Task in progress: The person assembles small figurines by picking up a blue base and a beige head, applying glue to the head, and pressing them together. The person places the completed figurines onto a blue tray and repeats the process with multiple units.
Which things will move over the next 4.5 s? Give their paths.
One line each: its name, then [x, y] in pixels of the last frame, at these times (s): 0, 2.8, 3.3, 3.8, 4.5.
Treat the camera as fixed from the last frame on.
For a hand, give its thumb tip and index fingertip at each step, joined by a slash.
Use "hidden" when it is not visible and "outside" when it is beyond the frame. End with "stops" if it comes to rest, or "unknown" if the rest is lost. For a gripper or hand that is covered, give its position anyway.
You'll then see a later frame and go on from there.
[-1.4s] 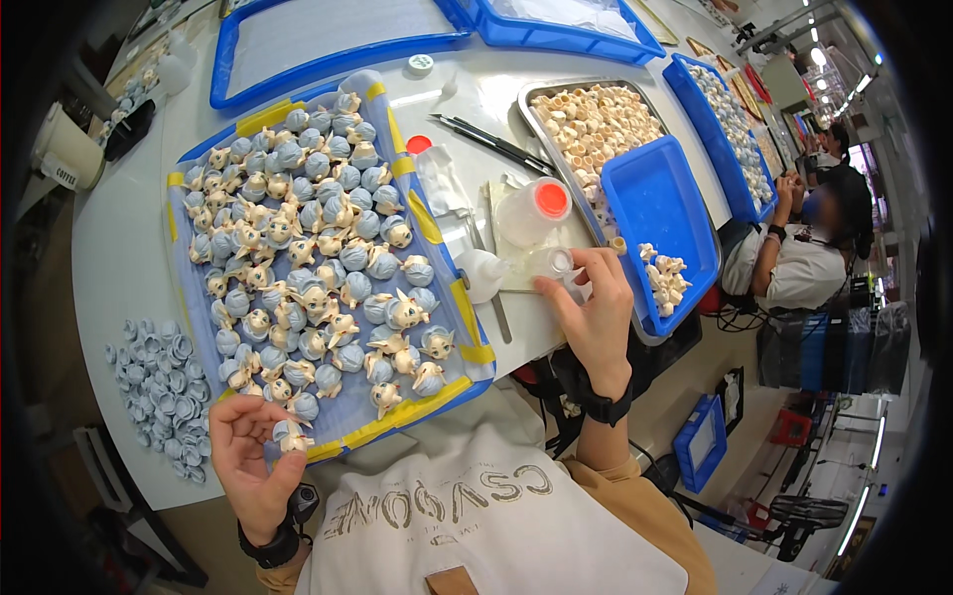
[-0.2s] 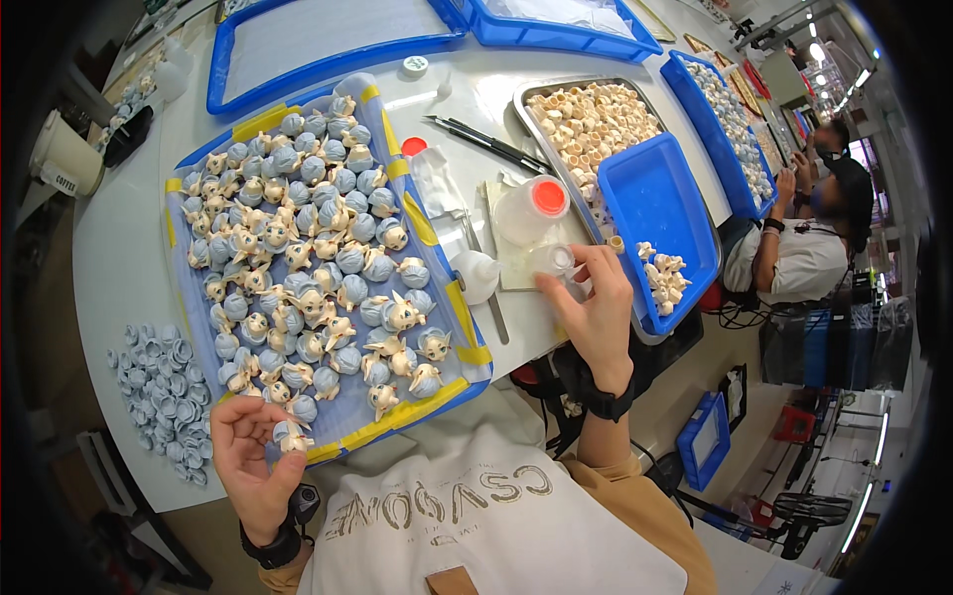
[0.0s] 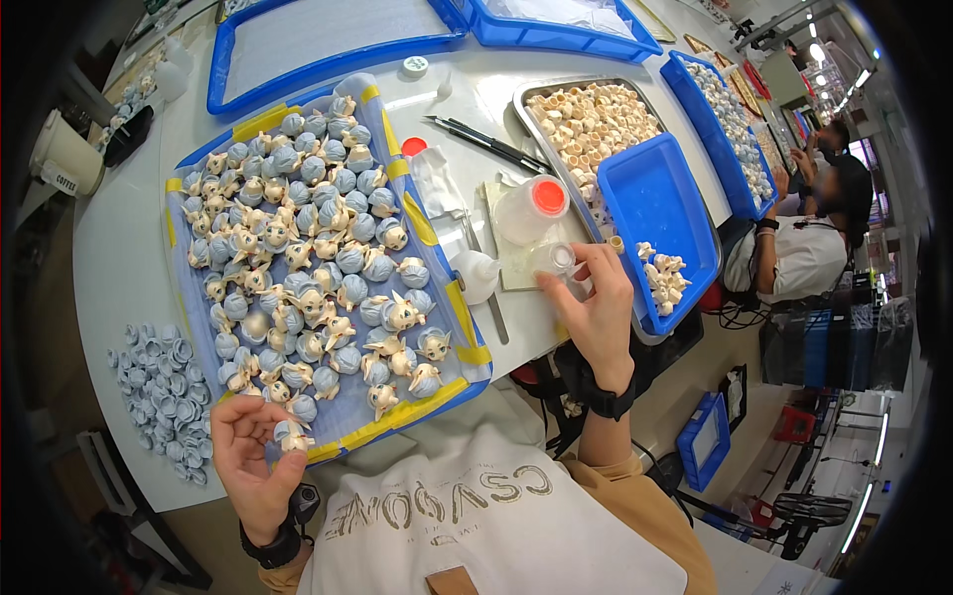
left hand: [301, 451]/[255, 396] [133, 449]/[106, 414] [129, 410]/[119, 350] [165, 461]/[134, 408] [165, 453]/[151, 448]

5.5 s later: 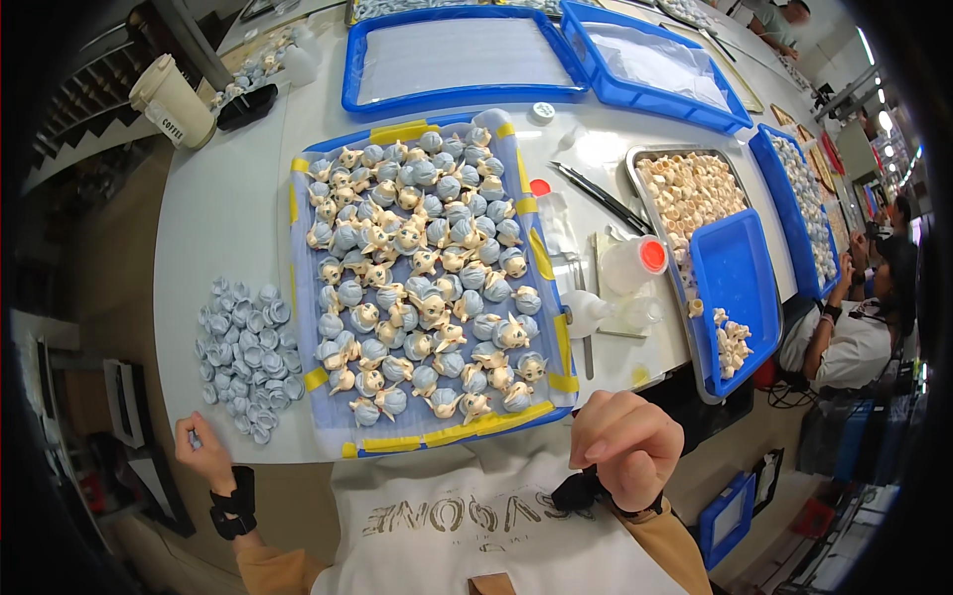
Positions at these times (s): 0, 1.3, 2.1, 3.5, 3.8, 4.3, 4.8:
light blue hair base: hidden [397, 415] [446, 435] [403, 429] [403, 427] [452, 424] [454, 458]
beige figurine head: hidden hidden [472, 448] [662, 313] [667, 311] [464, 435] [471, 471]
left hand: [190, 415]/[194, 426] [384, 391]/[427, 401] [443, 429]/[459, 423] [384, 414]/[410, 407] [385, 405]/[417, 407] [439, 408]/[464, 413] [465, 448]/[495, 436]
right hand: [618, 463]/[591, 449] [732, 315]/[736, 299] [476, 467]/[476, 435] [664, 325]/[677, 306] [670, 324]/[683, 304] [489, 454]/[484, 421] [478, 486]/[473, 448]

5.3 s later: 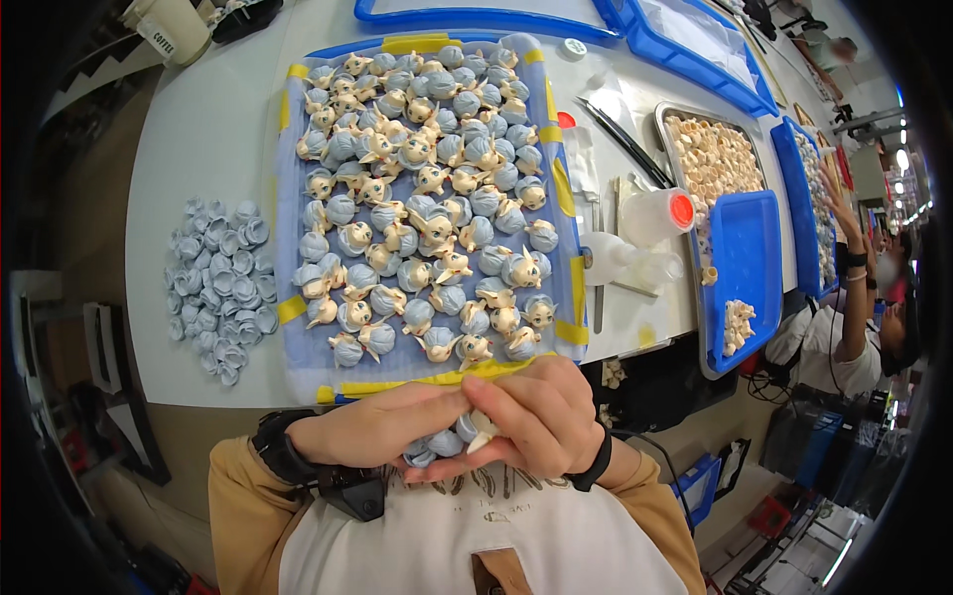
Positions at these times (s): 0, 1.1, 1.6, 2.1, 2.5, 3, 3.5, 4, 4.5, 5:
light blue hair base: [466, 427] [292, 313] stops
beige figurine head: [482, 431] [304, 316] stops
light blue hair base: hidden [395, 383] [452, 421] [460, 416] [443, 392] [445, 399] [454, 386] [486, 398] [481, 410] [490, 408]
beige figurine head: hidden hidden [494, 412] [505, 402] [691, 278] [681, 271] [677, 276] [526, 421] [494, 412] [504, 419]
left hand: [470, 397]/[486, 442] [377, 353]/[438, 387] [456, 423]/[481, 413] [459, 419]/[483, 411] [429, 381]/[474, 387] [422, 393]/[457, 384] [432, 382]/[450, 357] [472, 403]/[478, 371] [474, 375]/[475, 392] [471, 385]/[483, 400]
right hand: [458, 442]/[477, 377] [763, 314]/[774, 300] [507, 446]/[499, 427] [517, 433]/[526, 386] [695, 290]/[703, 265] [682, 283]/[692, 262] [679, 288]/[696, 269] [523, 439]/[543, 402] [503, 422]/[505, 381] [493, 415]/[499, 367]

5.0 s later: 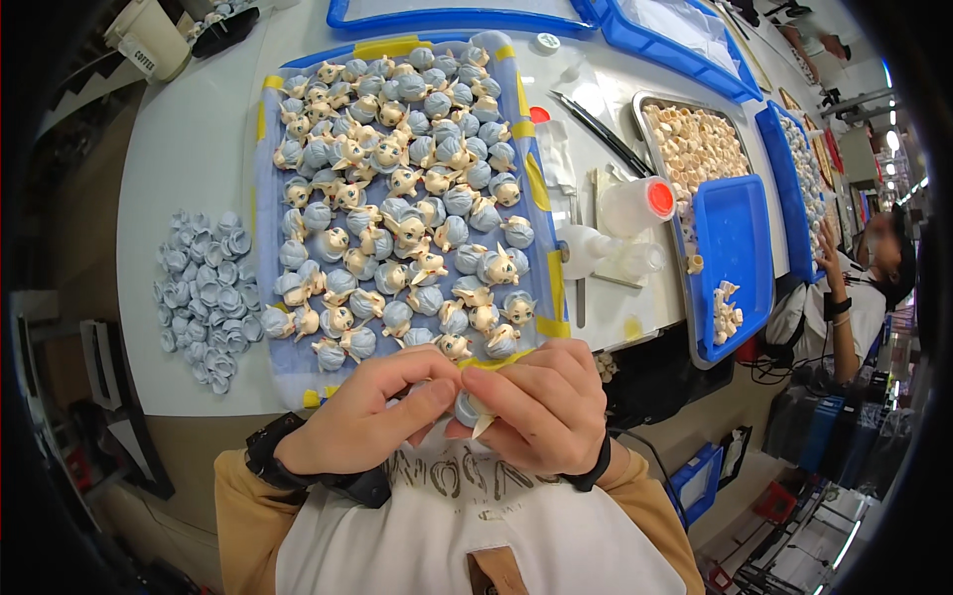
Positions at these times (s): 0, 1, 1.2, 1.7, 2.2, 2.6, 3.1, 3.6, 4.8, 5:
light blue hair base: hidden [418, 411] [439, 410] [438, 412] [438, 414] [437, 416] [439, 409] [430, 413] [472, 438] [470, 436]
beige figurine head: hidden hidden [722, 318] [457, 433] [457, 461] [686, 307] [670, 263] [663, 266] [491, 437] [485, 436]
left hand: [450, 385]/[465, 400] [427, 433]/[457, 408] [450, 440]/[472, 415] [448, 437]/[462, 442] [448, 471]/[464, 459] [423, 432]/[471, 403] [436, 442]/[444, 383] [433, 454]/[425, 385] [473, 462]/[472, 418] [472, 453]/[470, 415]
right hand: [475, 414]/[476, 366] [733, 287]/[739, 279] [712, 317]/[718, 291] [464, 468]/[460, 427] [469, 470]/[455, 435] [669, 322]/[693, 287] [662, 275]/[674, 249] [657, 275]/[678, 257] [505, 444]/[499, 432] [489, 449]/[487, 436]

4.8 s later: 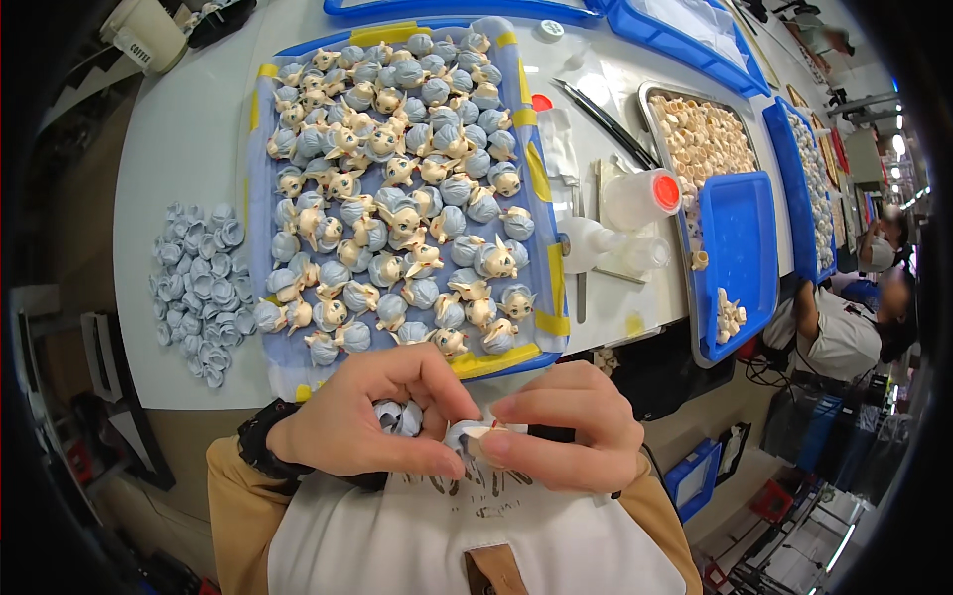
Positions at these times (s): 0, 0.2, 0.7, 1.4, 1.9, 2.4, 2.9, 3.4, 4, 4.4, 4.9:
light blue hair base: [463, 439] [461, 438] [452, 419] hidden hidden hidden hidden hidden hidden hidden hidden
beige figurine head: [482, 439] [477, 437] [470, 417] hidden hidden hidden hidden hidden hidden hidden hidden
light blue hair base: hidden hidden hidden hidden [374, 368] [441, 423] [448, 441] [424, 431] [429, 409] [466, 407] [469, 412]
beige figurine head: hidden hidden hidden hidden hidden [469, 421] [537, 406] [673, 256] [663, 259] [549, 442] [486, 414]
light blue hair base: hidden hidden hidden hidden hidden [384, 418] [386, 428] [363, 419] [369, 408] [394, 405] [403, 407]
left hand: [463, 464]/[464, 418] [462, 455]/[461, 415] [450, 376]/[462, 406] [311, 338]/[320, 309] [350, 374]/[392, 364] [438, 450]/[464, 407] [439, 462]/[466, 411] [419, 462]/[437, 403] [428, 445]/[433, 376] [466, 452]/[469, 380] [476, 448]/[488, 343]
right hand: [498, 444]/[490, 435] [481, 450]/[477, 438] [452, 423]/[468, 370] [473, 410]/[488, 325] [743, 311]/[747, 297] [469, 436]/[459, 410] [579, 406]/[557, 380] [672, 266]/[679, 241] [661, 270]/[678, 251] [528, 456]/[555, 409] [471, 437]/[481, 381]

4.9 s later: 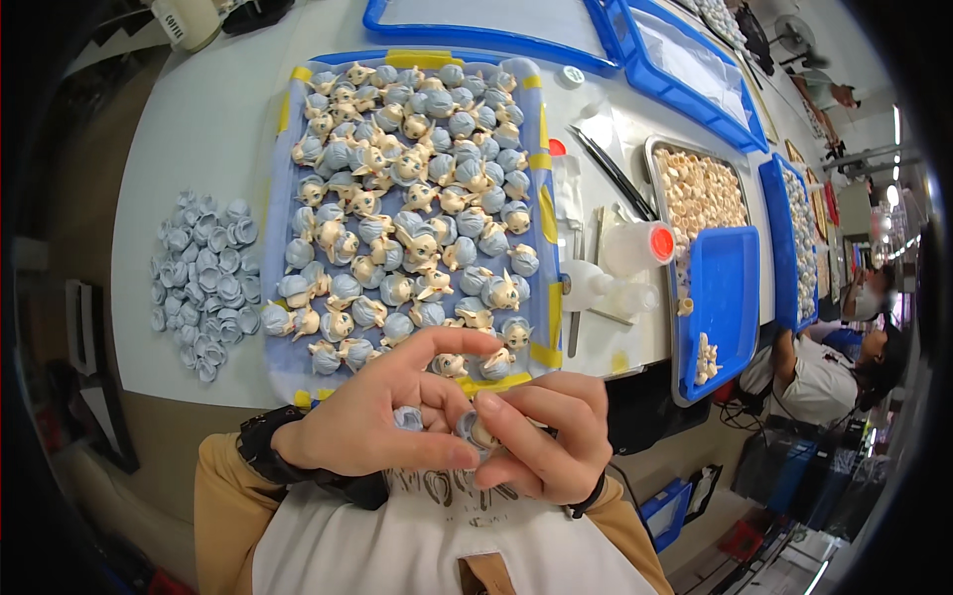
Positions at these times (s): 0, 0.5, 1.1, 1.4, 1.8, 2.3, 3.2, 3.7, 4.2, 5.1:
light blue hair base: [471, 428] [457, 469] [507, 462] [500, 394] hidden hidden hidden hidden hidden hidden
beige figurine head: [487, 431] [448, 458] [509, 445] [493, 379] hidden hidden hidden hidden hidden hidden
light blue hair base: [408, 419] [407, 443] [396, 439] [320, 347] [327, 356] [398, 397] [458, 432] [447, 432] [452, 426] [438, 414]
beige figurine head: hidden hidden hidden hidden hidden hidden [492, 433] [484, 429] [672, 309] [655, 346]
left hand: [477, 462]/[492, 367] [460, 500]/[492, 362] [457, 463]/[484, 367] [315, 346]/[371, 318] [293, 337]/[355, 324] [384, 410]/[412, 380] [442, 438]/[483, 405] [430, 445]/[469, 402] [432, 450]/[456, 395] [428, 432]/[434, 377]
right hand: [468, 453]/[488, 400] [435, 485]/[429, 419] [470, 519]/[481, 416] [447, 428]/[489, 366] [428, 380]/[449, 307] [711, 369]/[721, 362] [483, 446]/[502, 408] [482, 453]/[490, 401] [662, 315]/[683, 297] [625, 359]/[663, 339]

